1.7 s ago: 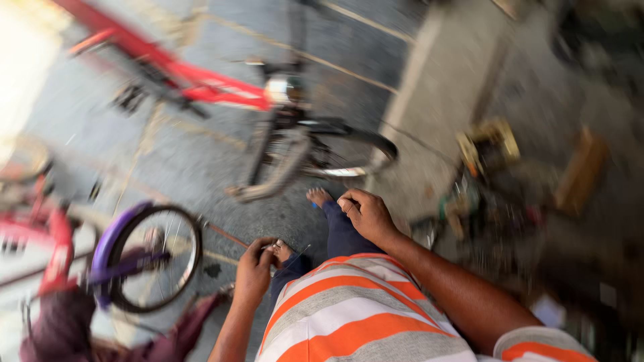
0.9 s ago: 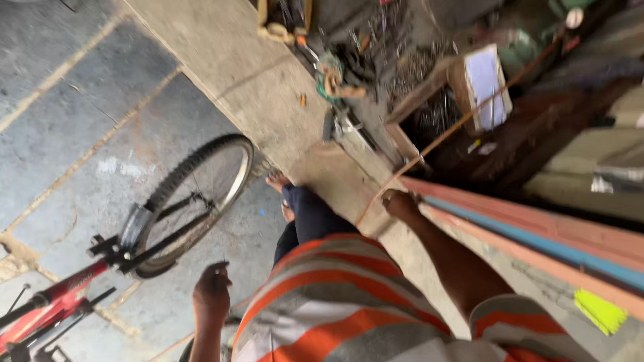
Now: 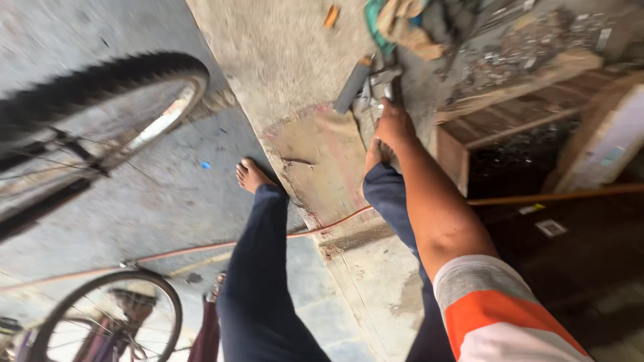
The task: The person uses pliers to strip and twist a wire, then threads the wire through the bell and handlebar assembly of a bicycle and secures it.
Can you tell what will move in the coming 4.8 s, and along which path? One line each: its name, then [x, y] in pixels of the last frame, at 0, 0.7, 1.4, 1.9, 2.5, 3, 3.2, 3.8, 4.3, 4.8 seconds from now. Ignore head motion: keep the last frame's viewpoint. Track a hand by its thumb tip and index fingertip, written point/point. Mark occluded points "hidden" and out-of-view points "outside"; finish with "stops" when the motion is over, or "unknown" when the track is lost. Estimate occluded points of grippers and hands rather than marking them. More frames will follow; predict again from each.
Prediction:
metal pliers: [387, 90] [391, 173] outside outside outside outside outside outside outside outside
left hand: [266, 296]/[267, 291] [239, 329]/[239, 319] outside outside outside outside outside outside outside outside
right hand: [379, 120]/[381, 98] [382, 178]/[398, 162] outside outside outside outside outside outside outside outside

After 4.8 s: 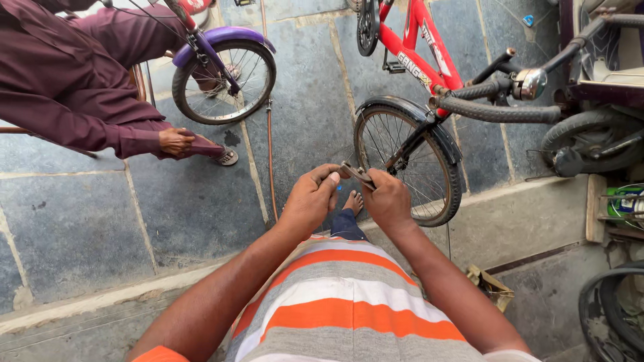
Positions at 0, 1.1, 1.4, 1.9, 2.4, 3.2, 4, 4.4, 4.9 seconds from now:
metal pliers: [359, 176] [376, 175] [371, 170] [369, 178] [378, 166] [384, 128] [354, 168] [355, 161] [369, 167]
thin metal wire: [340, 171] [354, 176] [351, 175] [351, 180] hidden hidden [331, 165] [330, 168] [350, 166]
left hand: [338, 174]/[350, 176] [348, 180]/[366, 187] [350, 176]/[365, 183] [347, 183]/[363, 185] [330, 175]/[342, 179] [314, 166]/[326, 163] [326, 167]/[339, 171] [331, 166]/[342, 169] [342, 172]/[358, 174]
right hand: [361, 178]/[369, 180] [367, 167]/[374, 172] [370, 164]/[372, 166] [359, 178]/[363, 179] [390, 173]/[389, 159] [386, 148]/[384, 149] [356, 173]/[368, 176] [359, 163]/[366, 164] [365, 168]/[369, 171]

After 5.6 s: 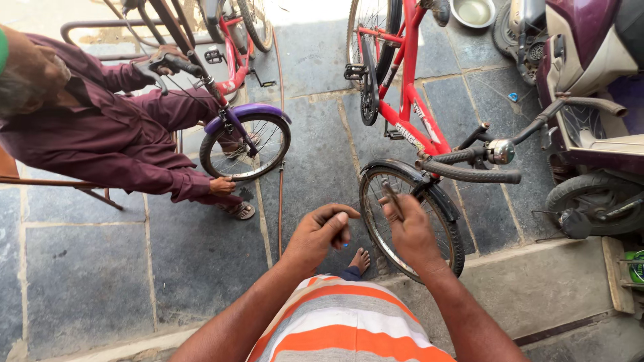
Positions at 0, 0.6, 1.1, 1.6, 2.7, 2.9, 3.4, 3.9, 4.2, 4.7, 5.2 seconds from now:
metal pliers: [392, 200] [365, 212] [367, 189] [342, 194] [345, 204] [343, 207] [348, 207] [347, 209] [349, 215] [356, 212] [371, 207]
thin metal wire: hidden hidden hidden [321, 190] [323, 200] [322, 202] [325, 204] [328, 206] [329, 209] [336, 209] [355, 236]
left hand: [344, 216]/[355, 218] [257, 43]/[268, 59] [322, 170]/[329, 164] [316, 197]/[324, 193] [320, 210]/[325, 210] [319, 210]/[325, 208] [321, 213]/[328, 205] [323, 212]/[329, 214] [325, 213]/[335, 215] [331, 216]/[341, 216] [343, 217]/[357, 224]
right hand: [385, 208]/[387, 209] [366, 228]/[369, 232] [374, 204]/[367, 186] [353, 205]/[345, 184] [353, 206]/[365, 206] [350, 211]/[358, 210] [355, 219]/[353, 205] [355, 216]/[356, 206] [353, 224]/[351, 209] [363, 217]/[365, 209] [375, 214]/[381, 214]

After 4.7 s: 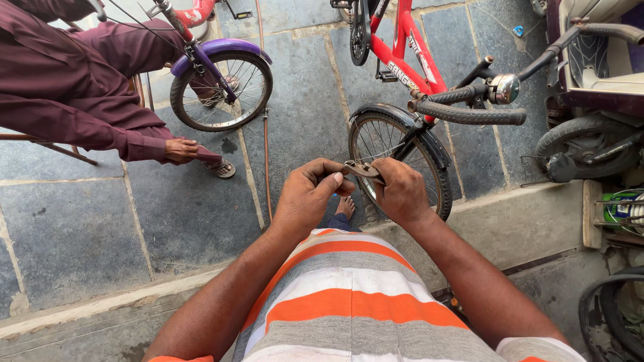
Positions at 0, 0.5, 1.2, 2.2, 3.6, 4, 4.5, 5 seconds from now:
metal pliers: [364, 171] [379, 165] [387, 162] [370, 185] [376, 190] [362, 168] stops
thin metal wire: [344, 168] [364, 196] [334, 163] [349, 180] hidden [334, 169] [335, 162] [338, 165]
left hand: [339, 176]/[349, 176] [353, 177]/[366, 184] [331, 181]/[342, 172] [343, 182]/[348, 184] [252, 103]/[254, 98] [325, 163]/[333, 157] [331, 169]/[339, 163] [333, 172]/[340, 164]
right hand: [372, 176]/[374, 168] [382, 173]/[389, 172] [385, 182]/[379, 177] [375, 188]/[388, 188] [376, 202]/[375, 199] [370, 182]/[367, 164] [367, 176]/[363, 158] [367, 175]/[376, 170]

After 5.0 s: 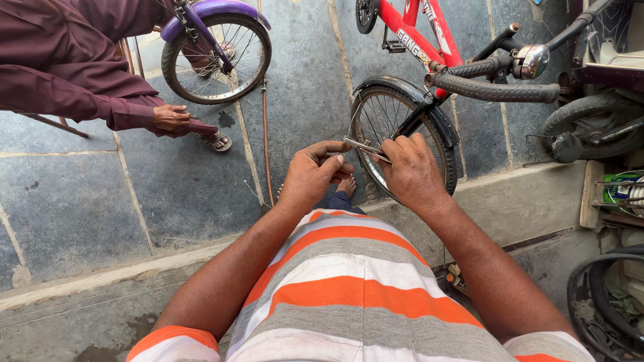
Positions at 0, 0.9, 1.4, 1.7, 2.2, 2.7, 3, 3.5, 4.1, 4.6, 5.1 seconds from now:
metal pliers: [366, 150] [364, 150] [369, 157] [369, 156] [362, 153] [364, 153] [366, 150] [366, 160] [360, 158] [355, 158] [404, 145]
left hand: [339, 157]/[346, 148] [335, 156]/[347, 154] [341, 160]/[352, 151] [340, 162]/[348, 153] [338, 156]/[349, 149] [337, 161]/[345, 148] [341, 160]/[350, 149] [339, 161]/[351, 162] [341, 165]/[344, 164] [338, 159]/[341, 162] [330, 169]/[335, 166]
right hand: [376, 160]/[386, 155] [371, 160]/[364, 141] [374, 167]/[369, 151] [375, 166]/[377, 157] [369, 160]/[371, 151] [367, 162]/[371, 155] [377, 160]/[378, 149] [366, 168]/[364, 154] [364, 158]/[368, 150] [362, 163]/[364, 154] [395, 155]/[394, 165]

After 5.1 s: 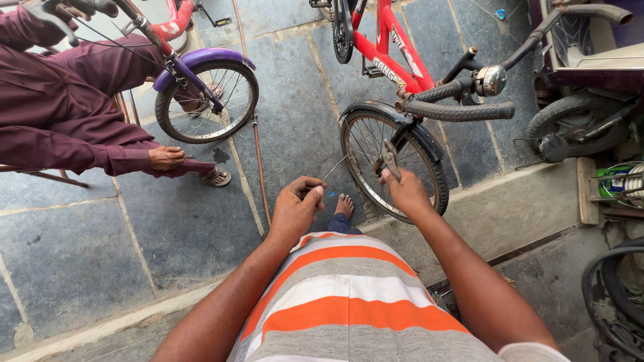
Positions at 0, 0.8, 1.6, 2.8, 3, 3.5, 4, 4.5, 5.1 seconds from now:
metal pliers: [390, 161] [349, 175] [354, 181] [360, 187] [361, 188] [357, 188] [352, 185] [353, 188] [385, 68]
thin metal wire: [324, 180] [326, 175] [335, 177] [344, 184] [344, 188] [340, 186] [335, 182] [334, 182] hidden
left hand: [319, 191]/[324, 188] [323, 187]/[328, 176] [330, 185]/[337, 181] [335, 191]/[343, 188] [336, 192]/[345, 191] [336, 193]/[341, 191] [331, 188]/[337, 186] [328, 190]/[333, 189] [293, 198]/[298, 197]
right hand: [383, 171]/[383, 181] [358, 186]/[359, 172] [358, 185]/[361, 174] [356, 190]/[363, 182] [362, 190]/[360, 182] [367, 191]/[370, 184] [356, 187]/[366, 186] [350, 192]/[363, 193] [373, 86]/[370, 97]

